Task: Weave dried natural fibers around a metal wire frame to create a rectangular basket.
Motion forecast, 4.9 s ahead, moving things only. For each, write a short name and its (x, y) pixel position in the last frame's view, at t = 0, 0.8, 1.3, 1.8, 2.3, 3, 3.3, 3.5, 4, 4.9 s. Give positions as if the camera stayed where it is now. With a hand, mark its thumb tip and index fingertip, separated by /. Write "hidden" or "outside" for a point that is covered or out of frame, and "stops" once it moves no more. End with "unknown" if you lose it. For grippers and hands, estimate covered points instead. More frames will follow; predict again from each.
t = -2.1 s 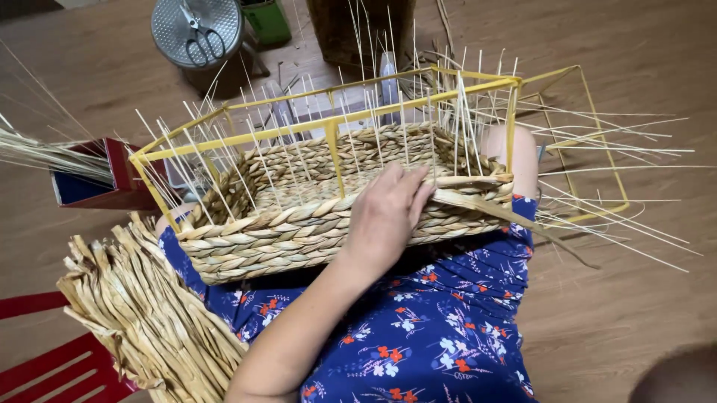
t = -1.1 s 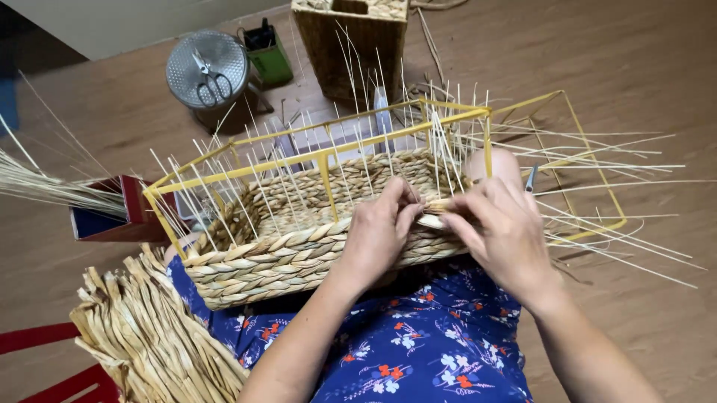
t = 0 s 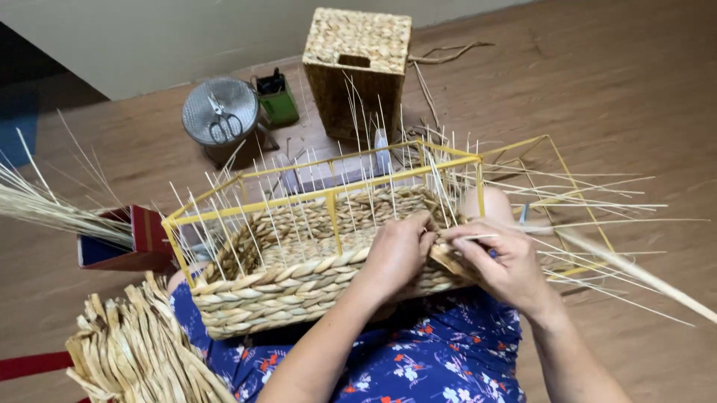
woven basket on yellow wire frame: (334, 241) (326, 231) (323, 232) (327, 227) (321, 230) (322, 227) (322, 227) (324, 227) (328, 231) (320, 231)
brownish dried fiber strand: (583, 243) (529, 240) (501, 216) (583, 225) (499, 278) (493, 261) (520, 278) (474, 256) (468, 219) (474, 196)
golden dried fiber strand: (448, 260) (450, 251) (470, 235) (491, 219) (467, 227) (509, 235) (533, 234) (494, 234) (487, 238) (474, 245)
left hand: (432, 233)/(429, 229) (428, 229)/(429, 205) (456, 254)/(451, 242) (440, 235)/(437, 224) (446, 223)/(441, 218) (432, 225)/(431, 209) (446, 219)/(440, 211) (442, 216)/(439, 211) (456, 226)/(453, 225) (445, 215)/(443, 212)
right hand: (460, 243)/(451, 232) (451, 266)/(460, 242) (476, 245)/(469, 231) (447, 213)/(445, 199) (505, 240)/(490, 227) (545, 249)/(534, 232) (609, 232)/(610, 229) (489, 276)/(495, 257) (481, 225)/(471, 206) (489, 213)/(485, 215)

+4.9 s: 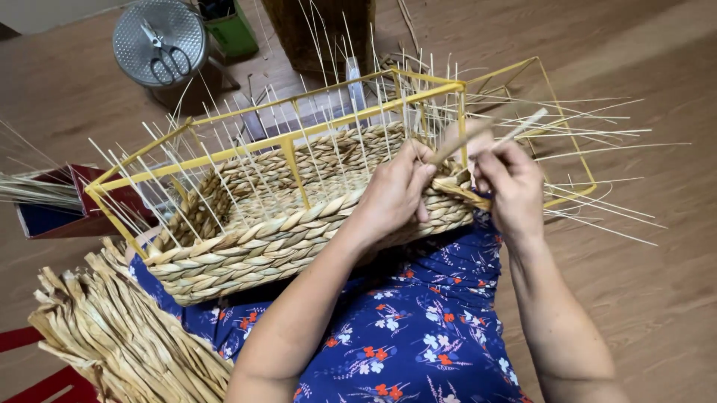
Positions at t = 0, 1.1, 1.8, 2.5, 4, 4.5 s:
brownish dried fiber strand: (465, 140) (523, 166) (525, 172) (527, 178) (577, 185) hidden
golden dried fiber strand: (465, 195) (475, 197) (486, 116) (526, 78) (449, 86) (445, 90)
left hand: (433, 164)/(431, 161) (444, 173)/(445, 127) (474, 179)/(465, 173) (466, 180)/(457, 178) (465, 187)/(454, 189) (461, 180)/(450, 175)
right hand: (481, 159)/(477, 161) (483, 206)/(489, 194) (466, 148)/(476, 122) (489, 101)/(490, 83) (455, 135)/(460, 125) (469, 131)/(456, 117)

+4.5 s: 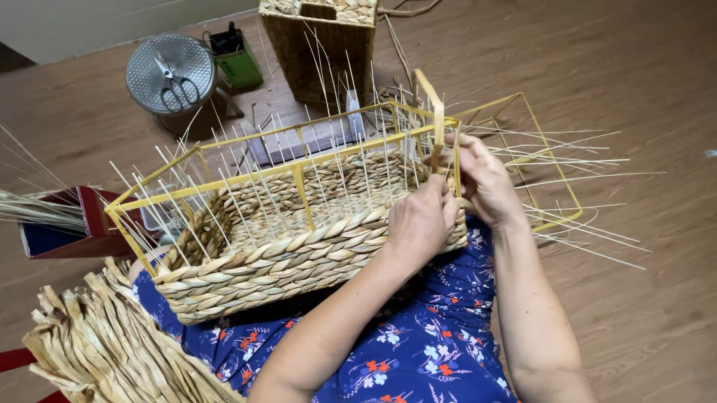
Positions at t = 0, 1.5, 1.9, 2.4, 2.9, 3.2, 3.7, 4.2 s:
woven basket on yellow wire frame: (303, 215) (295, 207) (295, 209) (285, 203) (399, 174) (331, 211) (305, 224) (316, 230)
brownish dried fiber strand: hidden (497, 217) (475, 169) (459, 165) (404, 150) (317, 243) (350, 289) (255, 223)
golden dried fiber strand: (437, 112) (508, 180) (481, 187) (461, 213) (407, 285) (341, 315) (371, 351) (354, 354)
left hand: (454, 195)/(442, 190) (437, 201)/(446, 186) (446, 193)/(454, 171) (459, 152)/(452, 135) (265, 227)/(240, 213) (209, 283)/(205, 267) (226, 292)/(213, 285) (217, 302)/(220, 290)
right hand: (460, 150)/(447, 136) (565, 180)/(535, 191) (487, 161)/(486, 152) (484, 201)/(479, 191) (575, 220)/(518, 130) (477, 264)/(458, 199) (472, 273)/(463, 246) (251, 289)/(236, 283)

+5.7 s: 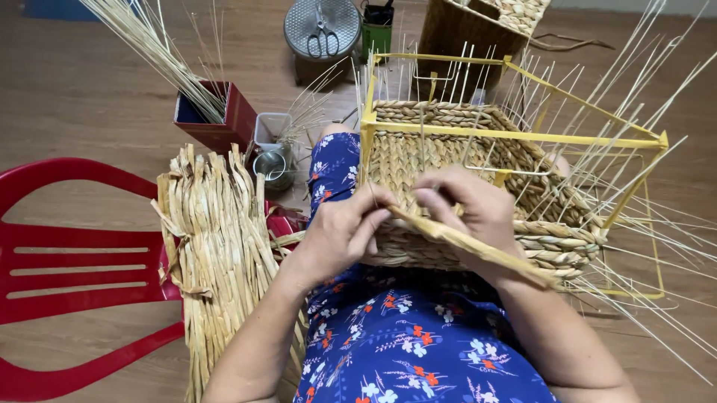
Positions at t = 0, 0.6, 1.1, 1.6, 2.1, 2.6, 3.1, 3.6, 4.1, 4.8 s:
brownish dried fiber strand: hidden (454, 235) (457, 236) (464, 263) (426, 160) (467, 221) (469, 229) (509, 263) (508, 267) (508, 272)
golden dried fiber strand: (470, 244) (463, 223) (470, 217) (487, 241) (429, 228) (475, 246) (460, 244) (556, 241) (542, 267) (509, 229)
left hand: (386, 212)/(391, 205) (415, 210)/(421, 196) (420, 218)/(417, 197) (412, 212)/(417, 201) (406, 205)/(410, 202) (429, 207)/(438, 200) (400, 208)/(394, 197) (453, 232)/(455, 218) (432, 224)/(436, 210) (453, 209)/(459, 204)
right hand: (414, 202)/(409, 188) (485, 236)/(494, 213) (490, 231)/(505, 215) (490, 298)/(468, 283) (438, 221)/(430, 211) (490, 233)/(510, 225) (470, 270)/(477, 258) (615, 267)/(615, 244) (475, 206)/(475, 188) (525, 248)/(531, 232)

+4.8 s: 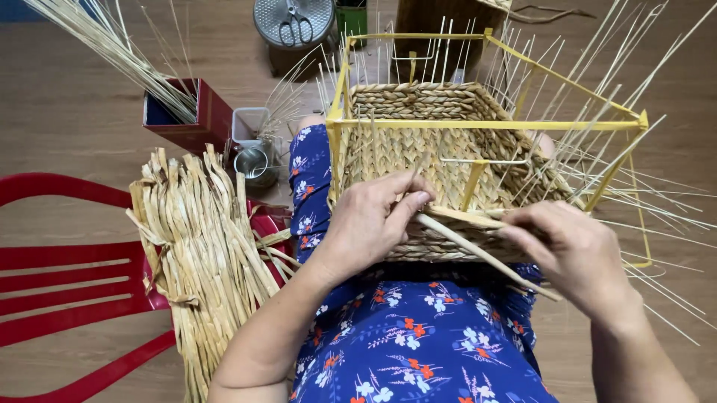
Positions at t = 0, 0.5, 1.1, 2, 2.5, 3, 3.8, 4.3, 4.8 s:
brownish dried fiber strand: (487, 257) (469, 230) (477, 195) hidden hidden hidden hidden hidden hidden
golden dried fiber strand: (470, 218) (479, 219) (478, 240) (484, 237) (485, 231) stops
long pale dried fiber strand: hidden hidden hidden hidden (247, 232) (206, 226) (472, 244) (468, 231) (463, 216)
left hand: (429, 197)/(435, 192) (433, 228)/(433, 177) (440, 200)/(437, 189) (326, 214)/(322, 203) (253, 238)/(236, 241) (215, 243)/(221, 238) (391, 293)/(399, 275) (385, 293)/(390, 268) (412, 227)/(417, 211)
right hand: (506, 231)/(510, 214) (506, 268)/(493, 252) (461, 235)/(455, 221) (554, 283)/(547, 253) unknown

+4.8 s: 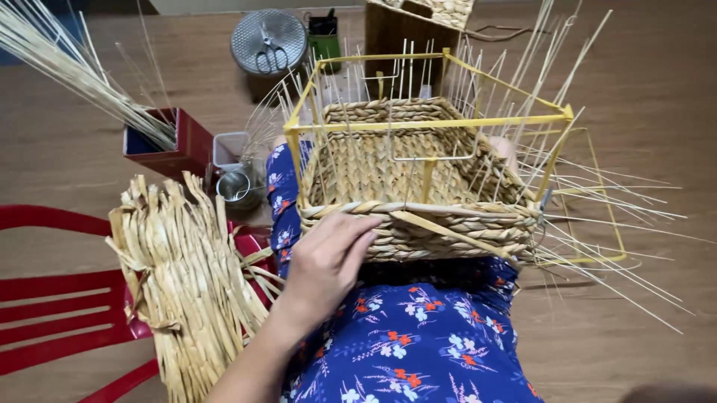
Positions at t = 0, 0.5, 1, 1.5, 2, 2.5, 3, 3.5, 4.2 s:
golden dried fiber strand: (454, 235) (415, 218) (411, 222) (414, 237) (431, 215) (434, 179) (506, 159) (415, 210) (469, 223)
long pale dried fiber strand: (425, 223) (419, 210) (407, 224) (453, 225) (442, 230) (432, 235) (435, 230) (452, 237) (453, 248)
left hand: (374, 238)/(377, 221) (401, 216)/(402, 202) (395, 242)/(393, 229) (394, 215)/(393, 204) (408, 224)/(408, 200) (412, 224)/(403, 205) (420, 210)/(420, 197) (422, 212)/(422, 203) (377, 231)/(358, 210)
right hand: (620, 313)/(648, 282) (428, 215)/(430, 201) (421, 226)/(418, 198) (430, 246)/(437, 231) (450, 222)/(458, 211) (443, 218)/(433, 198) (455, 206)/(449, 177) (478, 197)/(475, 188) (490, 242)/(482, 226)

